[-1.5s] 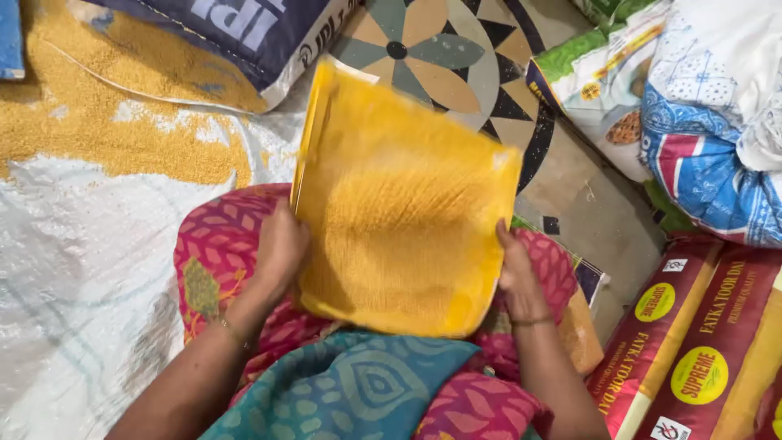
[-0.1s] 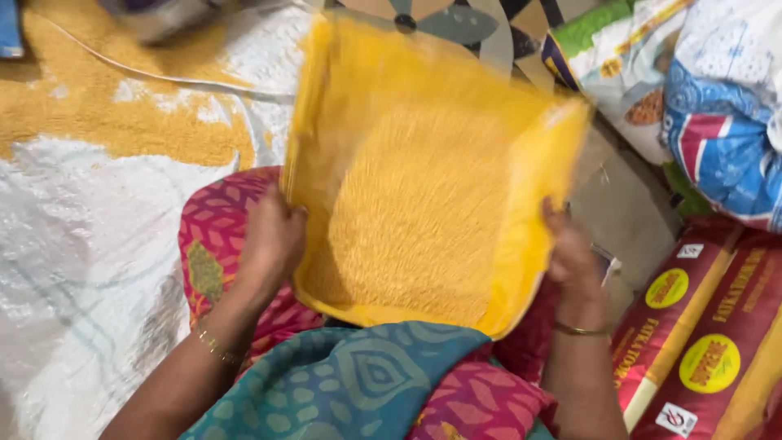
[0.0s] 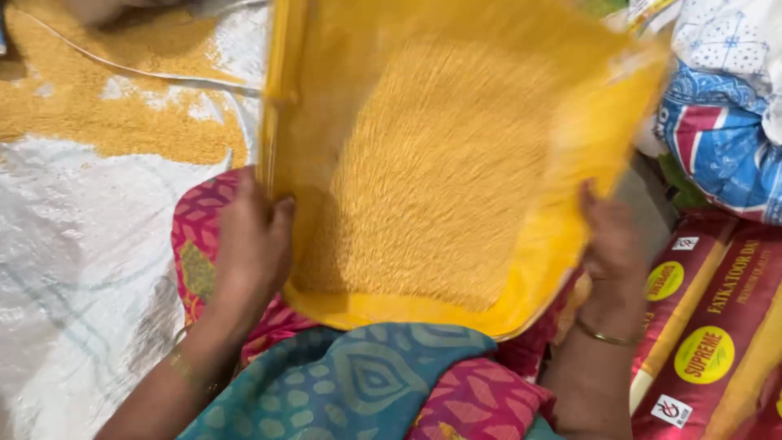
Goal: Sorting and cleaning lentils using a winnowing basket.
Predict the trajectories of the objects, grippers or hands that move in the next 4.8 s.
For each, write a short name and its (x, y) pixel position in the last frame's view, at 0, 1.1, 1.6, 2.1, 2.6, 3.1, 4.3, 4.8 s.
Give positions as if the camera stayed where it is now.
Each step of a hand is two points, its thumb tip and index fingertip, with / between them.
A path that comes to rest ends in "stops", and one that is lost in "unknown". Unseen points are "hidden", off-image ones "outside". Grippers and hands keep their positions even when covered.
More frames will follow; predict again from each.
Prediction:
yellow winnowing basket with lentils: (440, 165) (415, 208) (402, 219) (440, 114) (455, 66) (407, 202) (404, 214) (403, 207)
left hand: (286, 198)/(272, 183) (295, 217)/(288, 207) (293, 227)/(286, 215) (290, 163)/(273, 139) (254, 102)/(226, 67) (289, 223)/(280, 211) (292, 220)/(285, 215) (294, 205)/(284, 188)
right hand: (594, 182)/(574, 173) (518, 209)/(503, 203) (503, 216)/(488, 206) (551, 163)/(531, 162) (709, 89)/(705, 69) (524, 208)/(501, 200) (514, 214)/(492, 211) (502, 209)/(488, 201)

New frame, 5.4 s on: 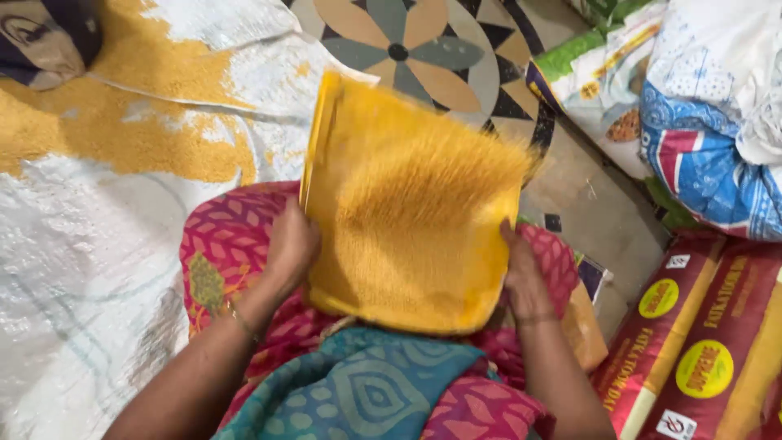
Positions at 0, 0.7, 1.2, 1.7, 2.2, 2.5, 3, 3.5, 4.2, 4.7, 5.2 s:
yellow winnowing basket with lentils: (411, 214) (404, 227) (410, 201) (445, 125) (467, 141) (409, 221) (427, 167) (457, 119) (427, 151) (449, 110) (445, 168)
left hand: (303, 211)/(296, 197) (300, 228)/(296, 223) (303, 209)/(291, 185) (299, 171)/(285, 160) (293, 195)/(276, 178) (300, 224)/(295, 214) (311, 189)/(303, 177) (297, 175)/(281, 152) (298, 186)/(287, 176) (281, 172)/(262, 156) (284, 192)/(283, 177)
right hand: (503, 219)/(488, 214) (503, 224)/(483, 220) (503, 208)/(485, 206) (571, 173)/(546, 169) (605, 185)/(591, 173) (510, 221)/(499, 210) (522, 215)/(512, 205) (596, 181)/(565, 174) (527, 192)/(510, 192) (593, 168)/(564, 158) (560, 182)/(536, 174)

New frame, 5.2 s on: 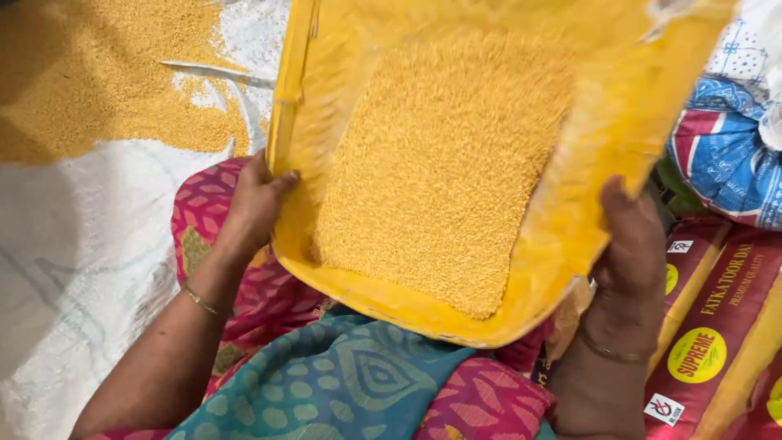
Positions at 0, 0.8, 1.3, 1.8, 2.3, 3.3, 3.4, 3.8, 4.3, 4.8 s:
yellow winnowing basket with lentils: (464, 153) (456, 98) (491, 78) (426, 181) (413, 197) (479, 91) (457, 107) (472, 133) (425, 198) (418, 199)
left hand: (297, 171)/(295, 155) (306, 146)/(289, 127) (295, 107)/(269, 74) (300, 195)/(290, 178) (306, 197)/(298, 192) (284, 150)/(254, 118) (304, 146)/(290, 129) (293, 169)/(273, 152) (300, 202)/(294, 191) (307, 186)/(301, 174)
right hand: (582, 173)/(557, 163) (574, 162)/(555, 152) (713, 126)/(691, 109) (553, 199)/(533, 187) (516, 201)/(495, 193) (659, 166)/(629, 138) (565, 197)/(574, 166) (636, 180)/(620, 165) (546, 206)/(526, 198) (525, 207)/(510, 194)

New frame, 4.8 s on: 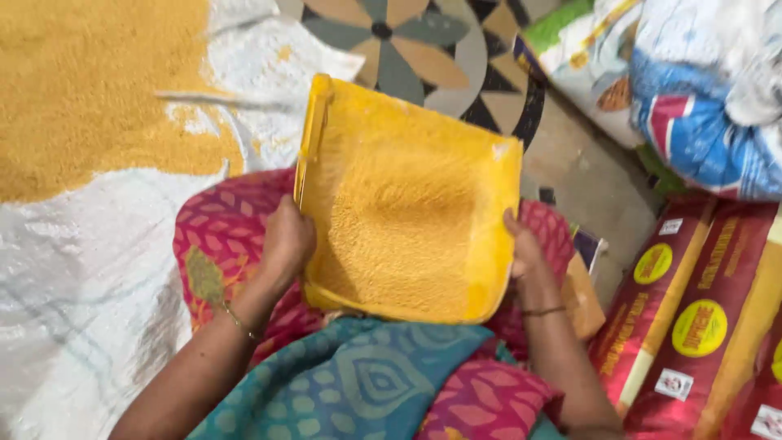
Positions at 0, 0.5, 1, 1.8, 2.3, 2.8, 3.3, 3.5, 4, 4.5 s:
yellow winnowing basket with lentils: (407, 210) (418, 167) (429, 164) (428, 208) (535, 102) (517, 151) (457, 205) (525, 134) (489, 199) (468, 220)
left hand: (300, 207)/(294, 196) (312, 190)/(301, 178) (298, 195)/(286, 187) (322, 216)/(309, 185) (364, 125)/(344, 92) (358, 150)/(354, 122) (343, 203)/(331, 196) (361, 151)/(341, 120) (360, 181)/(352, 165) (355, 205)/(345, 199)
right hand: (509, 208)/(494, 197) (531, 196)/(505, 196) (537, 190)/(515, 183) (536, 228)/(518, 216) (690, 182)/(653, 169) (700, 208)/(681, 186) (574, 231)/(559, 222) (691, 199)/(666, 175) (633, 229)/(630, 223) (571, 241)/(558, 231)

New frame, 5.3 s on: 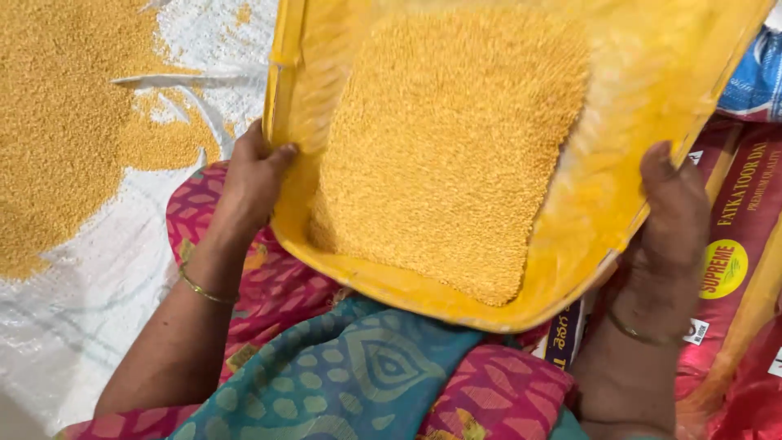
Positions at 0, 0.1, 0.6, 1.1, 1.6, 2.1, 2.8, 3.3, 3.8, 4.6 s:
yellow winnowing basket with lentils: (470, 134) (438, 128) (464, 27) (407, 153) (408, 137) (389, 191) (354, 196) (353, 188) (346, 180) (337, 213)
left hand: (296, 148)/(294, 131) (302, 165)/(297, 146) (226, 57)/(198, 29) (282, 178)/(270, 178) (287, 167)/(273, 149) (280, 209)/(268, 202) (261, 224)/(239, 206) (266, 220)/(253, 205) (253, 211)/(246, 190) (241, 222)/(233, 202)
right hand: (620, 146)/(579, 129) (557, 174)/(534, 160) (728, 57)/(711, 40) (530, 163)/(504, 158) (523, 167)/(503, 155) (482, 206)/(477, 194) (442, 170)/(448, 174) (347, 203)/(349, 164) (536, 244)/(548, 232) (523, 151)/(522, 144)

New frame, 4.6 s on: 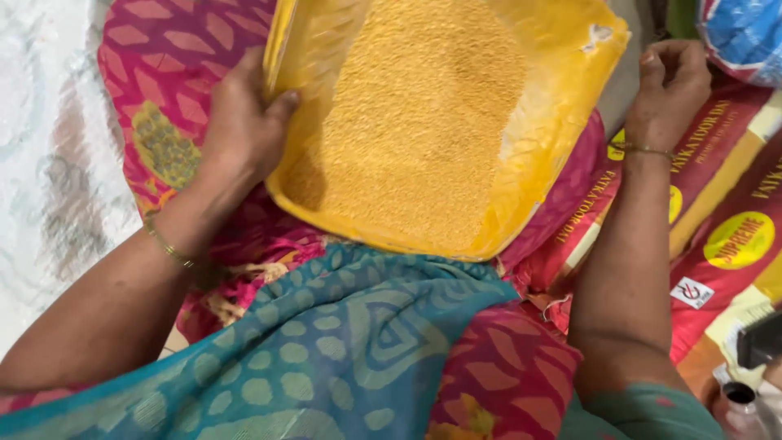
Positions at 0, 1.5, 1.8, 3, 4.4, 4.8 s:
yellow winnowing basket with lentils: (430, 104) (442, 87) (443, 82) (447, 85) (455, 78) (451, 77)
left hand: (293, 91)/(280, 55) (330, 73)/(324, 38) (322, 73)/(312, 35) (328, 75)/(322, 38) (335, 76)/(326, 51) (330, 74)/(323, 44)
right hand: (650, 64)/(654, 55) (454, 123)/(422, 114) (487, 139)/(470, 121) (476, 115)/(452, 94) (403, 92)/(418, 28) (493, 163)/(447, 150)

